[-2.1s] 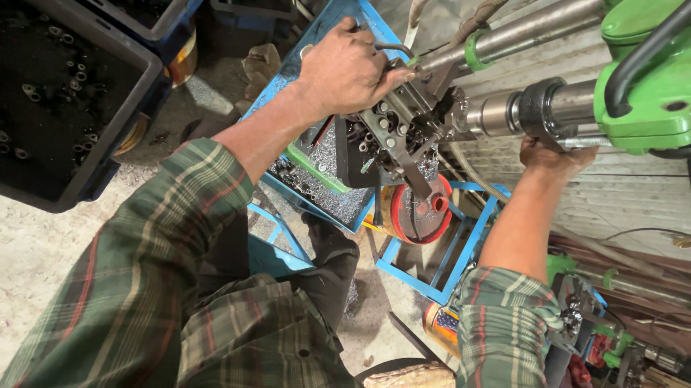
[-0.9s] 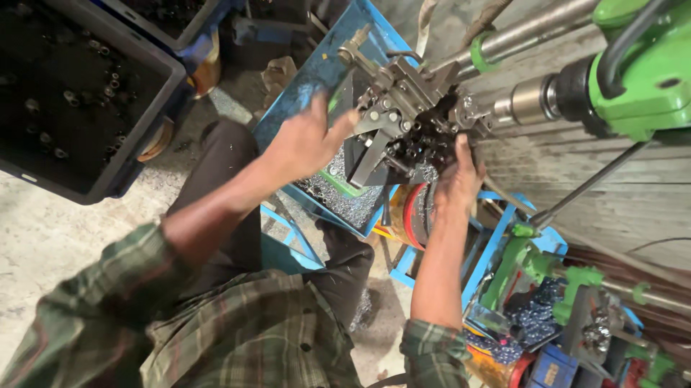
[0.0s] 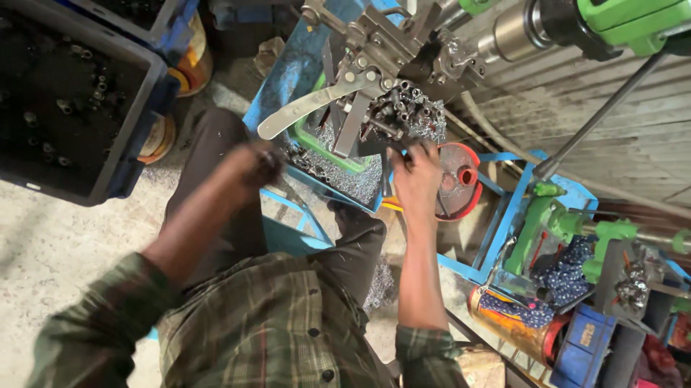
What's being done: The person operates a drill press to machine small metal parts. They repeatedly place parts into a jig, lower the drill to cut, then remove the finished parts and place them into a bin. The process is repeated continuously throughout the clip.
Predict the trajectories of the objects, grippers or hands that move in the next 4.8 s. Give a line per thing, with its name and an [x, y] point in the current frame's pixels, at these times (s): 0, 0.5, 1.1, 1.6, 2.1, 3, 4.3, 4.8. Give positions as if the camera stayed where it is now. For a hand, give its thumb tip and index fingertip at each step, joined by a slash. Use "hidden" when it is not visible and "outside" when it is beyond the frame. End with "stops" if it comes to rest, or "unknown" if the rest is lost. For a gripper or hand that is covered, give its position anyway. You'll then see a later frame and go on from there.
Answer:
steel toggle clamp lever: [306, 106] [306, 106] [310, 93] [346, 62] [342, 65] [335, 58] stops
black spoked drill feed handle: [605, 110] [605, 110] [605, 110] [605, 110] outside outside outside outside
small metal sleeve part: [404, 149] [403, 130] [426, 79] hidden hidden hidden hidden hidden
left hand: [277, 138]/[289, 145] [245, 2]/outside [352, 85]/[317, 28] [374, 12]/[335, 17] [368, 10]/[329, 20] outside/[321, 9] outside/[324, 11] outside/[327, 6]
right hand: [392, 151]/[401, 140] [389, 138]/[399, 131] [441, 85]/[442, 76] [563, 140]/[553, 144] outside [623, 54]/[584, 64] [631, 29]/[600, 22] [634, 20]/[609, 9]

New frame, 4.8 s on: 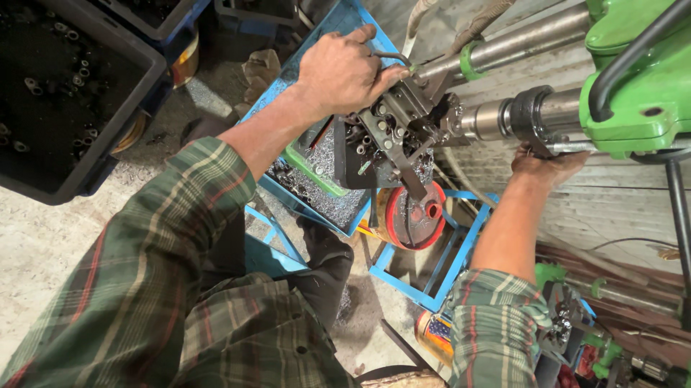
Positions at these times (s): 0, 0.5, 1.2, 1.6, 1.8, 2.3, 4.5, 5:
steel toggle clamp lever: [365, 112] [365, 110] [342, 126] [324, 150] [324, 150] [324, 150] [366, 123] [362, 120]
black spoked drill feed handle: [648, 160] [654, 162] [572, 197] [572, 197] [572, 197] [572, 197] [665, 175] [631, 157]
small metal sleeve part: hidden hidden [449, 160] [437, 185] [370, 225] [221, 110] hidden hidden
left hand: [402, 75]/[367, 74] [405, 71]/[369, 71] [359, 114]/[324, 70] [302, 149]/[337, 166] [352, 207]/[368, 228] [210, 67]/[226, 76] [411, 91]/[364, 90] [403, 85]/[361, 81]
right hand: [594, 133]/[576, 119] [617, 105]/[607, 84] [464, 156]/[462, 146] [444, 175]/[444, 169] [392, 224]/[394, 216] [408, 188]/[415, 183] outside/[689, 320] [560, 163]/[538, 165]

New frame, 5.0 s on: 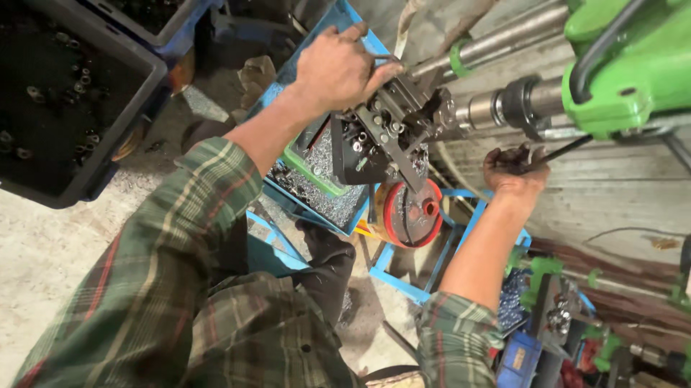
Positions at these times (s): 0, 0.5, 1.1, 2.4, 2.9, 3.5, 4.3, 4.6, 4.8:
steel toggle clamp lever: [362, 110] [360, 104] [361, 104] [363, 103] [361, 105] [324, 140] stops
black spoked drill feed handle: [615, 138] [635, 138] [634, 138] [637, 140] [619, 136] [565, 180] stops
small metal sleeve part: hidden hidden hidden hidden hidden [432, 142] [350, 215] [231, 81] hidden
left hand: [400, 72]/[359, 72] [396, 66]/[350, 74] [396, 66]/[348, 74] [402, 63]/[360, 67] [399, 66]/[360, 69] [296, 119]/[335, 144] [356, 194]/[362, 201] [226, 74]/[237, 76] [266, 47]/[260, 43]
right hand: [550, 148]/[529, 150] [545, 129]/[537, 133] [558, 122]/[543, 121] [584, 84]/[570, 70] [558, 120]/[543, 110] [439, 140]/[447, 127] [391, 202]/[394, 194] [409, 173]/[425, 164] [421, 170]/[428, 164]

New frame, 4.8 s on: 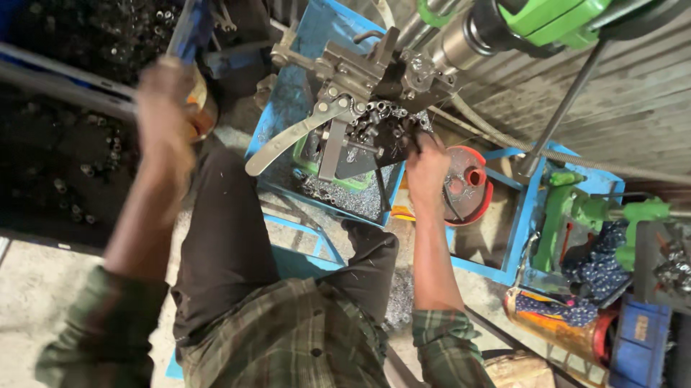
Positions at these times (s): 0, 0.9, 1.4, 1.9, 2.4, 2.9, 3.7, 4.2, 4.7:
steel toggle clamp lever: [287, 138] [284, 114] [283, 110] [309, 97] [311, 97] [308, 97] [321, 100] [322, 96] [323, 95]
black spoked drill feed handle: [567, 103] [567, 103] [567, 103] [614, 47] [585, 55] [561, 56] [569, 50] [571, 45] [581, 44]
small metal sleeve part: [412, 136] [406, 107] [413, 100] hidden hidden hidden hidden hidden hidden
left hand: [175, 65]/[185, 64] [311, 84]/[277, 41] [314, 81]/[288, 36] [338, 55]/[315, 62] [338, 49]/[310, 60] [335, 49]/[309, 58] [347, 53]/[321, 61] [348, 49]/[321, 59] [351, 47]/[323, 59]
right hand: [408, 140]/[413, 130] [417, 116]/[419, 105] [426, 113]/[431, 103] outside [573, 133]/[537, 151] [568, 61]/[540, 74] [585, 55]/[552, 71] [587, 46]/[553, 63] [588, 39]/[558, 55]

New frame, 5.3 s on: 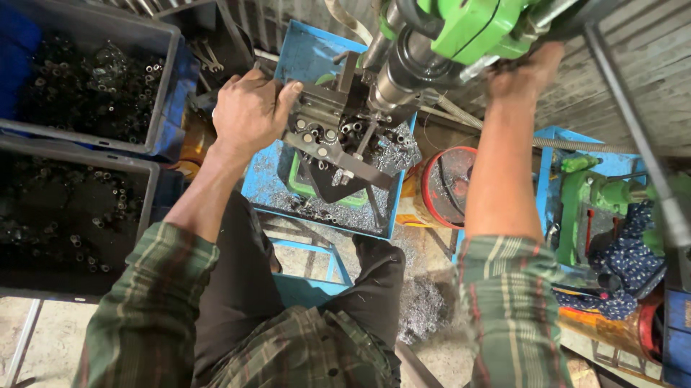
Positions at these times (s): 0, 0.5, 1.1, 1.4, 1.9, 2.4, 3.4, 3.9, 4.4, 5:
steel toggle clamp lever: [284, 136] [281, 137] [259, 182] [259, 182] [259, 182] [259, 182] [258, 168] [264, 141] [273, 133] [271, 135]
black spoked drill feed handle: [578, 38] [530, 68] [532, 107] [532, 107] [532, 107] [532, 107] [532, 107] [532, 107] [537, 81] [541, 55]
small metal sleeve part: hidden hidden [381, 155] [341, 244] [143, 193] hidden hidden hidden hidden hidden
small metal sleeve part: hidden hidden hidden hidden [406, 153] [411, 144] [376, 125] hidden hidden hidden
left hand: [298, 86]/[276, 100] [296, 91]/[277, 101] [198, 160]/[246, 162] [319, 241]/[335, 244] [131, 174]/[143, 174] [21, 107]/[37, 113] [272, 164]/[241, 132] [262, 109]/[246, 79] [273, 93]/[254, 103] [274, 94]/[253, 100]
right hand: [556, 25]/[533, 10] [541, 79]/[511, 67] [391, 153]/[388, 145] [356, 241]/[353, 235] [397, 162]/[410, 150] [401, 146]/[414, 140] [391, 122]/[382, 129] [413, 147]/[400, 151] unknown

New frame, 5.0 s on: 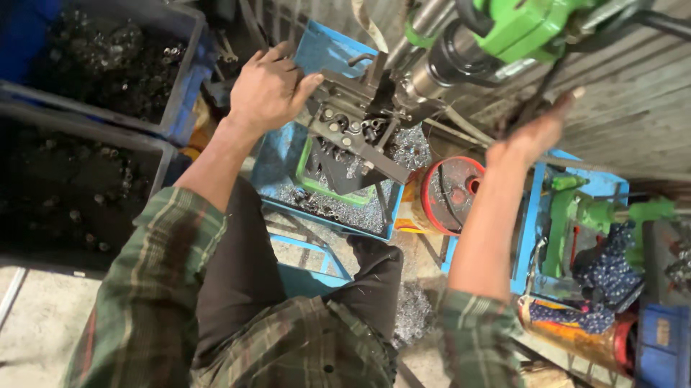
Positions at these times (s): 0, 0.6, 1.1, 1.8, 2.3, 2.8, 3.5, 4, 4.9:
steel toggle clamp lever: [306, 120] [307, 121] [309, 120] [309, 118] [308, 117] [307, 116] [303, 121] [287, 163] [287, 163]
black spoked drill feed handle: [556, 70] [531, 82] [531, 79] [538, 72] [548, 66] [569, 55] [549, 113] stops
small metal sleeve part: hidden hidden hidden hidden hidden hidden hidden [416, 122] [227, 161]
left hand: [319, 80]/[296, 85] [322, 82]/[303, 85] [325, 82]/[305, 86] [326, 80]/[306, 86] [326, 78]/[302, 85] [326, 78]/[301, 85] [319, 88]/[299, 58] [271, 162]/[313, 169] [215, 143]/[231, 139]
right hand: [580, 96]/[550, 96] [585, 76]/[546, 93] [585, 71]/[549, 81] [586, 64]/[561, 64] [590, 55]/[554, 66] [590, 47]/[554, 49] [500, 94]/[484, 99] [410, 128]/[414, 115] [380, 164]/[377, 145]

